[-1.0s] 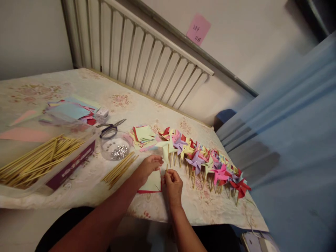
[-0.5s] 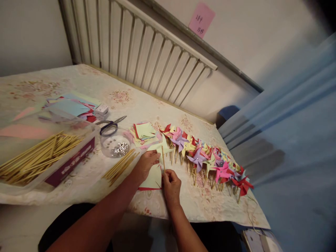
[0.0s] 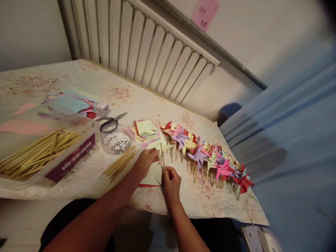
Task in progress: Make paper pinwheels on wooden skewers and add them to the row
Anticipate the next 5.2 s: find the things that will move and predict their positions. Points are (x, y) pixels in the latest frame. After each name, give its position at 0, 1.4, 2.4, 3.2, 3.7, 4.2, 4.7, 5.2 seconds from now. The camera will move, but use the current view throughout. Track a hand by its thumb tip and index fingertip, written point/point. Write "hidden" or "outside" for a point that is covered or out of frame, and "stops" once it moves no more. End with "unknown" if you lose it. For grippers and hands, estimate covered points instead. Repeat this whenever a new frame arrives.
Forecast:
pale green paper pinwheel on a wooden skewer: (161, 146) (159, 146) (161, 147) (171, 147) stops
left hand: (162, 150)/(162, 153) (158, 152)/(157, 148) (164, 157)/(162, 152) (166, 161)/(163, 158) (168, 166)/(165, 165) (168, 167)/(163, 166) stops

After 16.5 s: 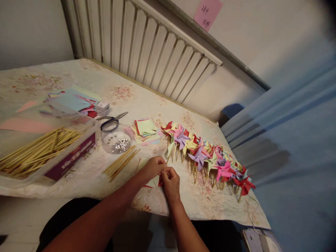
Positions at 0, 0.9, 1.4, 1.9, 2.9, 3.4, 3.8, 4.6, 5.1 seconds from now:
pale green paper pinwheel on a wooden skewer: (170, 150) (169, 149) (167, 147) (168, 147) (171, 146) (170, 147) (169, 147) (168, 147) (154, 140)
left hand: (166, 166)/(165, 166) (166, 166)/(164, 166) (167, 165)/(163, 166) (166, 165)/(164, 166) (167, 164)/(164, 162) (164, 155)/(162, 157) (163, 155)/(162, 157) (169, 168)/(165, 165) (160, 159)/(156, 159)

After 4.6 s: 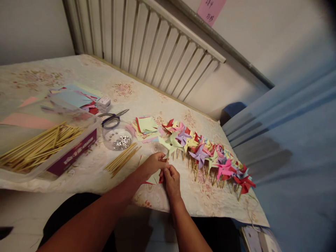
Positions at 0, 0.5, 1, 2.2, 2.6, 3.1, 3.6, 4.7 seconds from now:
pale green paper pinwheel on a wooden skewer: (170, 145) (155, 137) (128, 155) (124, 158) (127, 156) (130, 155) (129, 154) (126, 157)
left hand: (170, 165)/(166, 162) (161, 157)/(157, 156) (135, 177)/(131, 177) (133, 178)/(128, 175) (136, 177)/(129, 176) (138, 175)/(132, 175) (138, 175)/(132, 175) (135, 177)/(129, 177)
right hand: (165, 167)/(162, 173) (167, 168)/(165, 170) (171, 181)/(169, 180) (185, 204)/(180, 202) (183, 207)/(179, 207) (184, 209)/(179, 210) stops

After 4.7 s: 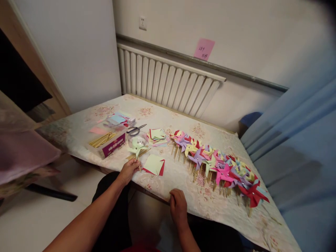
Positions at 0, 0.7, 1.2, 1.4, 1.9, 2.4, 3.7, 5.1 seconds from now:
pale green paper pinwheel on a wooden skewer: (138, 150) (137, 150) (137, 150) (137, 151) (137, 151) (138, 150) (163, 164) (168, 164)
left hand: (141, 162)/(139, 163) (141, 162)/(139, 163) (141, 162)/(139, 163) (141, 163)/(139, 163) (141, 163)/(139, 163) (142, 163)/(140, 164) (166, 177)/(160, 180) (170, 181)/(165, 183)
right hand: (174, 196)/(169, 194) (174, 197)/(169, 194) (174, 196)/(169, 194) (174, 197)/(169, 194) (174, 197)/(169, 194) (174, 197)/(170, 195) (165, 188)/(166, 172) (170, 186)/(169, 169)

